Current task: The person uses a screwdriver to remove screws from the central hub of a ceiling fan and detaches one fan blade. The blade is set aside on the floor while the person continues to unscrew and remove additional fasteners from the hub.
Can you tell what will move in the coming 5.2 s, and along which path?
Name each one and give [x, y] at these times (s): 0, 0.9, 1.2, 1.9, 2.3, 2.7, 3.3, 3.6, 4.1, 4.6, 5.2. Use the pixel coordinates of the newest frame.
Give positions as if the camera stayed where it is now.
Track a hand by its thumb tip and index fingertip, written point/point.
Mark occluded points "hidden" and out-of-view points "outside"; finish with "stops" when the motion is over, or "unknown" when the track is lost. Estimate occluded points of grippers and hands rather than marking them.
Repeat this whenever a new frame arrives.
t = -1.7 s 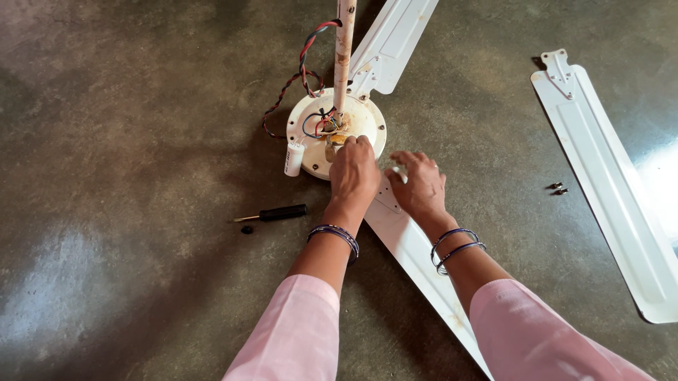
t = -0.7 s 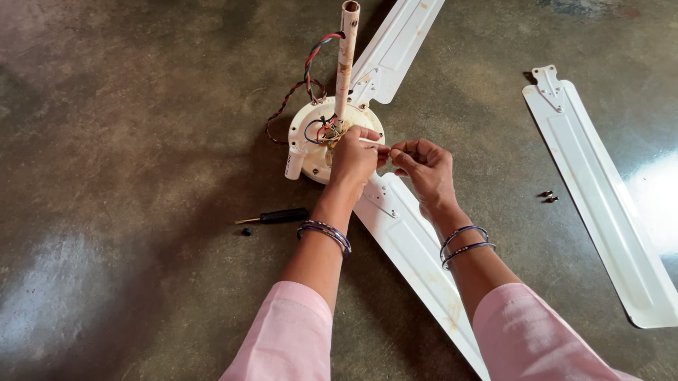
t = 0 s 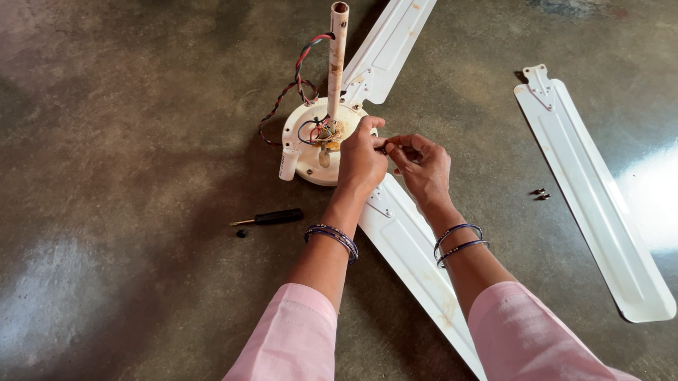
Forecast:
small metal screw: [383, 146] hidden hidden hidden hidden [475, 143] hidden hidden hidden [467, 145] hidden
left hand: [378, 152]/[382, 122] [475, 182]/[487, 170] [510, 194]/[520, 176] [482, 145]/[492, 141] [472, 144]/[485, 136] [460, 150]/[470, 131] [410, 162]/[426, 144] [408, 168]/[420, 156] [456, 159]/[461, 146] [452, 160]/[458, 145] [451, 163]/[457, 146]
right hand: [391, 147]/[391, 144] [530, 181]/[538, 182] [557, 183]/[562, 182] [518, 149]/[520, 146] [493, 146]/[493, 137] [504, 151]/[504, 136] [451, 150]/[449, 139] [465, 152]/[467, 141] [482, 151]/[482, 139] stops

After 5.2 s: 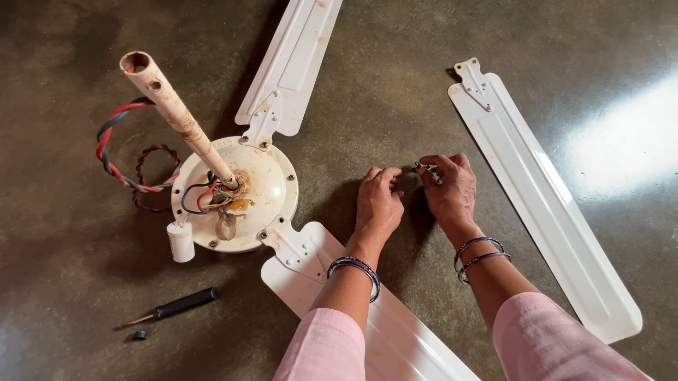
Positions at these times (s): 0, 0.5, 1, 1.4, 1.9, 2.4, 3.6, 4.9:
black-handled screwdriver: [173, 308] [173, 308] [173, 308] [173, 308] [173, 308] [173, 308] [234, 279] [290, 227]
left hand: [394, 193]/[398, 172] [395, 191]/[399, 175] [393, 191]/[399, 174] [395, 192]/[400, 173] [392, 195]/[399, 166] [328, 198]/[340, 181] [166, 243]/[147, 220] [246, 243]/[211, 203]
right hand: [422, 173]/[424, 162] [424, 173]/[423, 162] [428, 166]/[431, 160] [422, 172]/[424, 167] [425, 169]/[423, 162] [349, 192]/[349, 184] [238, 293]/[237, 274] [282, 242]/[297, 225]

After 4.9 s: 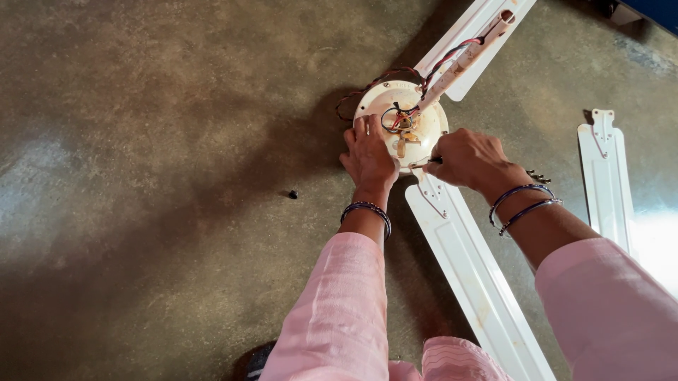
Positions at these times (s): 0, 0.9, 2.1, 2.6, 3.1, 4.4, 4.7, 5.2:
black-handled screwdriver: [436, 161] [441, 158] [422, 164] [424, 162] [423, 163] [422, 165] [419, 164] [425, 154]
right hand: [425, 170]/[438, 162] [433, 171]/[445, 161] [437, 161]/[441, 158] [431, 169]/[449, 164] [429, 168]/[446, 163] [433, 164]/[453, 167] [435, 160]/[442, 157] [453, 103]/[443, 133]

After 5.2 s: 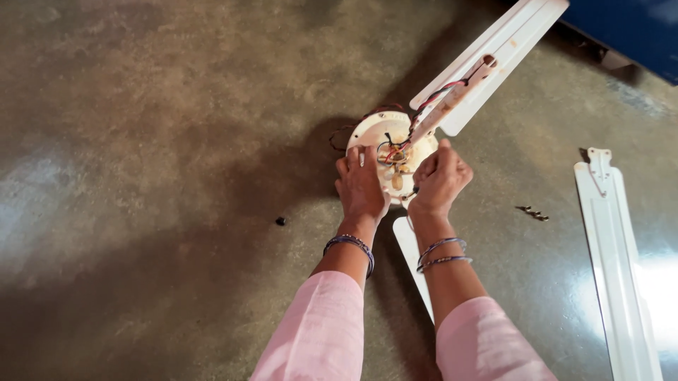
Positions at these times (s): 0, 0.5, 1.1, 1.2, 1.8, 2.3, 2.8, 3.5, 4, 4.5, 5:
black-handled screwdriver: [416, 190] [416, 186] [414, 185] [414, 185] [425, 183] [417, 184] [412, 186] [416, 186] [419, 186] [404, 185] [428, 181]
right hand: [445, 143]/[435, 171] [446, 142]/[443, 168] [440, 142]/[443, 170] [441, 140]/[444, 168] [463, 138]/[461, 163] [451, 134]/[439, 169] [451, 139]/[429, 170] [423, 139]/[414, 175] [453, 140]/[451, 174] [438, 136]/[420, 172] [470, 136]/[453, 165]

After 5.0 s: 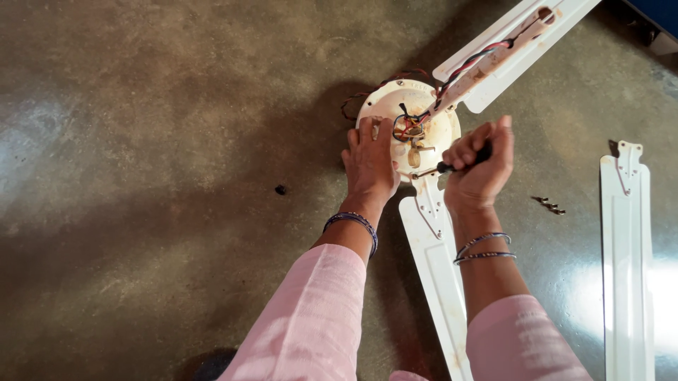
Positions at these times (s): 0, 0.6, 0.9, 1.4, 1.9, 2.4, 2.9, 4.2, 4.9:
right hand: [504, 116]/[480, 149] [519, 123]/[496, 140] [528, 111]/[501, 129] [491, 112]/[469, 132] [493, 123]/[481, 159] [488, 124]/[482, 160] [491, 121]/[479, 152] [439, 151]/[456, 142] [454, 145]/[468, 147]

